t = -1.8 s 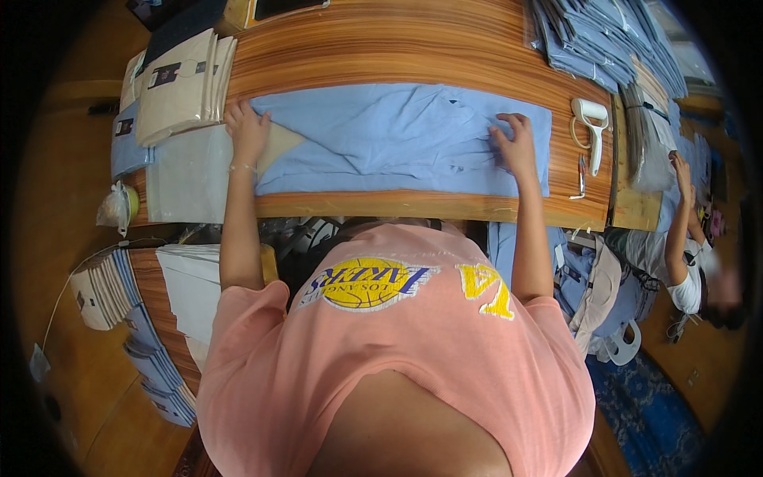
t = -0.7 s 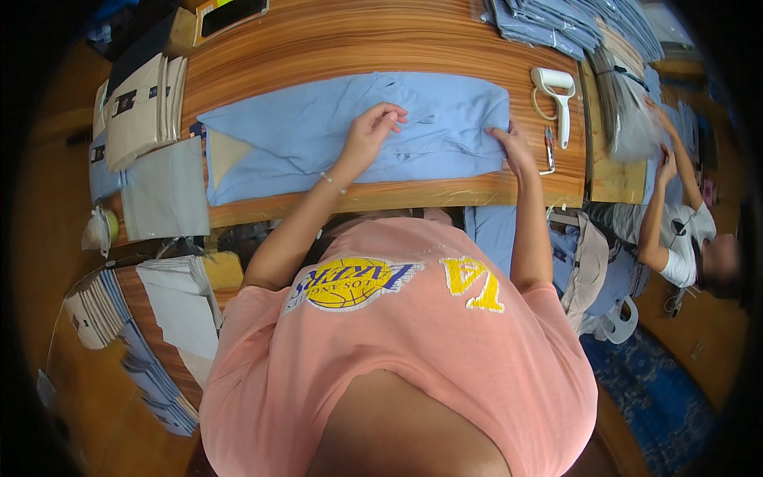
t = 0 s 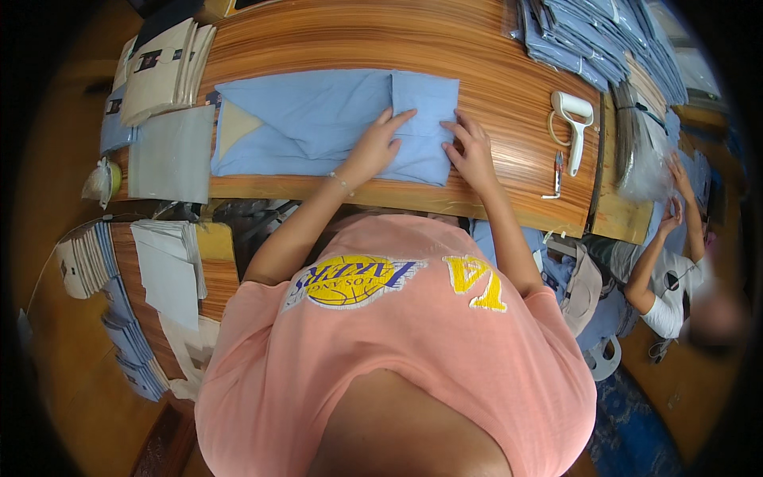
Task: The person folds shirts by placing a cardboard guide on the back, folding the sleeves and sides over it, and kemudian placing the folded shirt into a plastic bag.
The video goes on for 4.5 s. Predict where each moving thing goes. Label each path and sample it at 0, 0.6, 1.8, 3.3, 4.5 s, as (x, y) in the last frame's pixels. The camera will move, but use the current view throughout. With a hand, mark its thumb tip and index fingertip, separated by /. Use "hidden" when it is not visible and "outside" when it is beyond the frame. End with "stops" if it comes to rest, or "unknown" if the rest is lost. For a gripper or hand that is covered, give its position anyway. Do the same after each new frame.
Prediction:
light blue shirt: (336, 124) (331, 125) (371, 127) stops
left hand: (399, 140)/(408, 109) (439, 173)/(430, 134) (299, 114)/(299, 104) (284, 97)/(289, 103) (353, 106)/(345, 100)
right hand: (446, 144)/(445, 124) (474, 118)/(455, 96) (397, 73)/(401, 80) (383, 58)/(382, 52) (382, 59)/(383, 50)

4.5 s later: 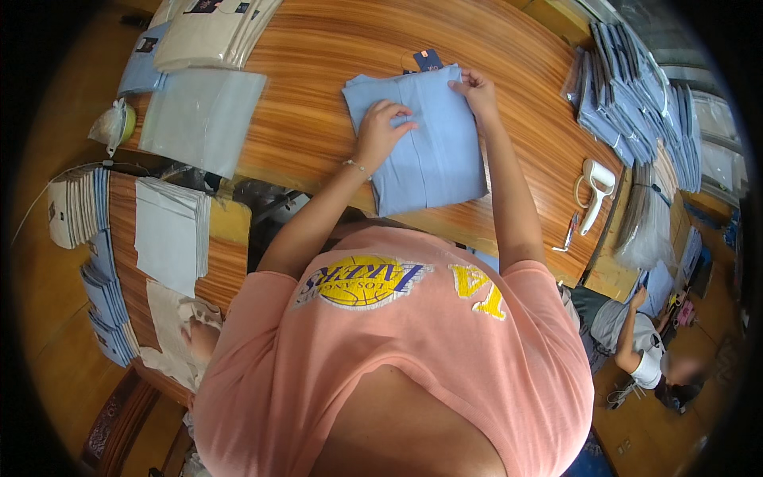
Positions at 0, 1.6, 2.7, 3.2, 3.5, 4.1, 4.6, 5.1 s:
navy and white hang tag: (428, 61) (428, 61) (405, 162) (400, 159) (401, 163) (407, 149) (435, 167) (445, 153)
left hand: (413, 122)/(407, 113) (369, 82)/(357, 69) (352, 178)/(345, 173) (345, 188)/(341, 172) (347, 190)/(344, 172) (402, 172)/(397, 157) (392, 192)/(395, 182) (387, 175)/(387, 165)
right hand: (449, 83)/(452, 74) (450, 74)/(454, 71) (443, 212)/(445, 210) (438, 217)/(442, 211) (443, 216)/(453, 208) (416, 179)/(413, 170) (435, 170)/(431, 168) (465, 157)/(474, 145)

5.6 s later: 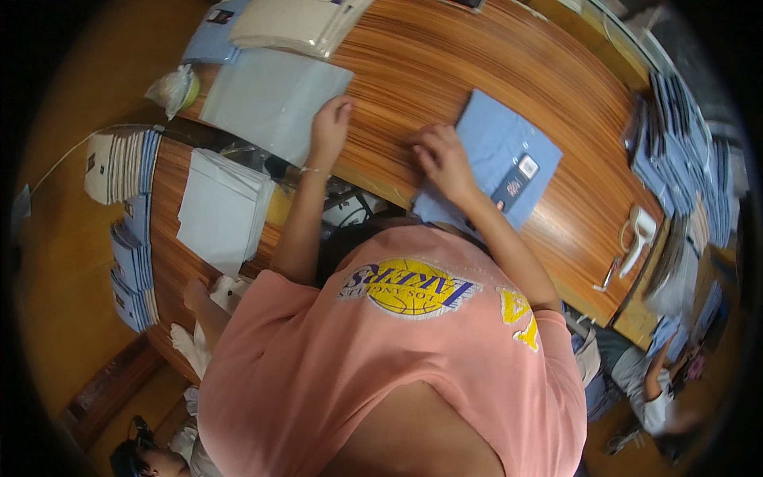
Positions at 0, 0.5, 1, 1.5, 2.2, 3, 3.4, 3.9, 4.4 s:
clear plastic bag: (277, 103) (275, 100) (299, 95) (523, 79) (536, 70) (537, 80) (545, 90) (532, 78) (534, 86)
left hand: (360, 111)/(358, 106) (311, 121)/(307, 117) (297, 89)/(314, 87) (475, 55)/(512, 68) (491, 73)/(494, 72) (481, 79)/(475, 78) (486, 67)/(476, 73) (476, 99)/(475, 94) (478, 110)/(480, 99)
right hand: (424, 149)/(419, 141) (322, 122)/(312, 97) (322, 95)/(342, 49) (555, 88)/(557, 84) (575, 113)/(566, 116) (557, 131)/(555, 139) (578, 138)/(578, 147) (554, 143)/(555, 148) (551, 155)/(551, 154)

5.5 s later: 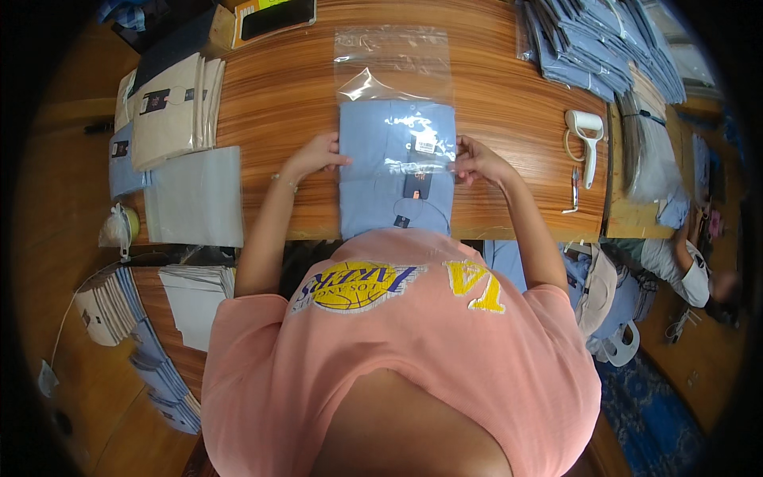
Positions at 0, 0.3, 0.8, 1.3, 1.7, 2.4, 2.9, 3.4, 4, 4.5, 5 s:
light blue shirt: (396, 167) (393, 167) (387, 167) (389, 168) (387, 99) (373, 74) (396, 83) (392, 86) (389, 84) (389, 75) (389, 77)
clear plastic bag: (395, 101) (391, 135) (387, 163) (389, 173) (388, 105) (370, 77) (397, 93) (393, 101) (391, 101) (391, 90) (390, 99)
navy and white hang tag: (420, 167) (420, 167) (420, 167) (409, 169) (406, 87) hidden hidden hidden hidden hidden hidden
left hand: (350, 162)/(353, 145) (347, 198)/(349, 182) (346, 224)/(346, 217) (346, 233)/(340, 233) (353, 160)/(344, 128) (371, 111)/(364, 99) (411, 201)/(424, 197) (406, 140)/(413, 124) (382, 180)/(379, 150) (393, 157)/(378, 131) (305, 244)/(313, 242)
right hand: (450, 166)/(447, 146) (445, 205)/(440, 182) (444, 217)/(448, 221) (442, 225)/(445, 226) (436, 148)/(435, 143) (418, 142)/(422, 128) (439, 148)/(447, 128) (450, 161)/(452, 139) (395, 138)/(384, 129) (393, 128)/(378, 109) (388, 131)/(374, 108)

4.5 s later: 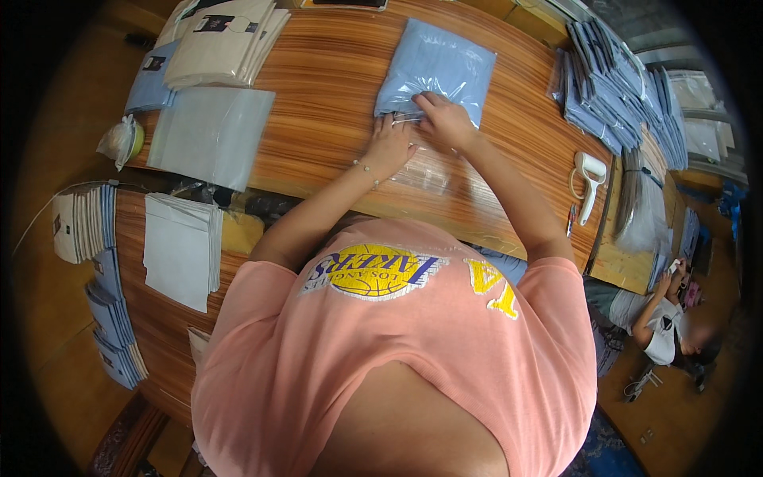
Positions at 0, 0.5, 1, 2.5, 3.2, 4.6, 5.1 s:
light blue shirt: (436, 74) (436, 76) (435, 78) (435, 77) (438, 85) stops
clear plastic bag: (433, 88) (429, 95) (428, 97) (430, 94) (434, 100) (431, 111) (430, 109)
left hand: (415, 149)/(408, 122) (308, 207)/(315, 209) (300, 237)/(306, 227) (391, 170)/(400, 150) (424, 187)/(428, 148) (354, 132)/(368, 127) (362, 132)/(374, 128)
right hand: (425, 122)/(417, 100) (419, 123)/(413, 99) (419, 123)/(412, 97) (418, 120)/(411, 101) (424, 129)/(425, 109) (502, 281)/(508, 271) (472, 169)/(469, 161)

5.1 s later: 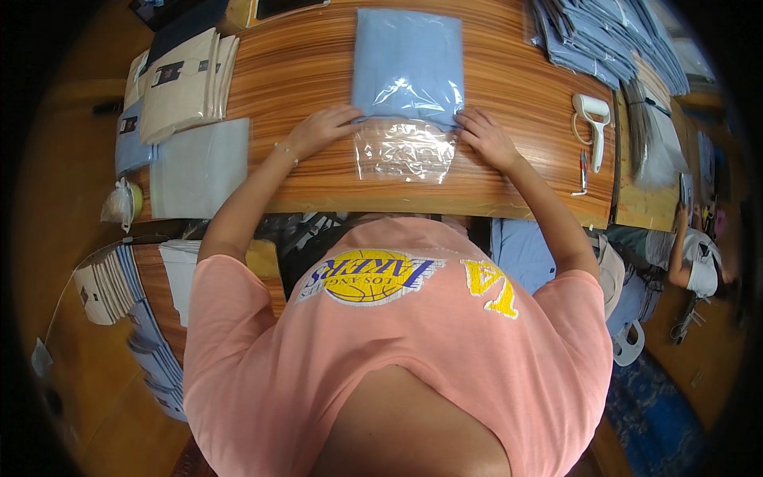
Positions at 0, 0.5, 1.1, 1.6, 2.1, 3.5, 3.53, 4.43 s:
light blue shirt: (409, 67) (408, 68) (406, 62) (407, 62) (407, 63) (429, 34) (432, 26) (416, 88)
clear plastic bag: (408, 88) (407, 87) (406, 65) (407, 64) (407, 64) (430, 34) (432, 25) (416, 87)
left hand: (345, 130)/(356, 123) (353, 141)/(362, 128) (349, 89)/(352, 96) (351, 83)/(351, 88) (356, 84)/(352, 87) (374, 40)/(371, 23) (373, 18)/(369, 2) (417, 42)/(413, 32)
right hand: (468, 139)/(463, 131) (461, 145)/(461, 137) (462, 86)/(461, 90) (463, 83)/(462, 83) (459, 84)/(461, 89) (478, 50)/(485, 30) (489, 34)/(501, 14) (418, 41)/(423, 32)

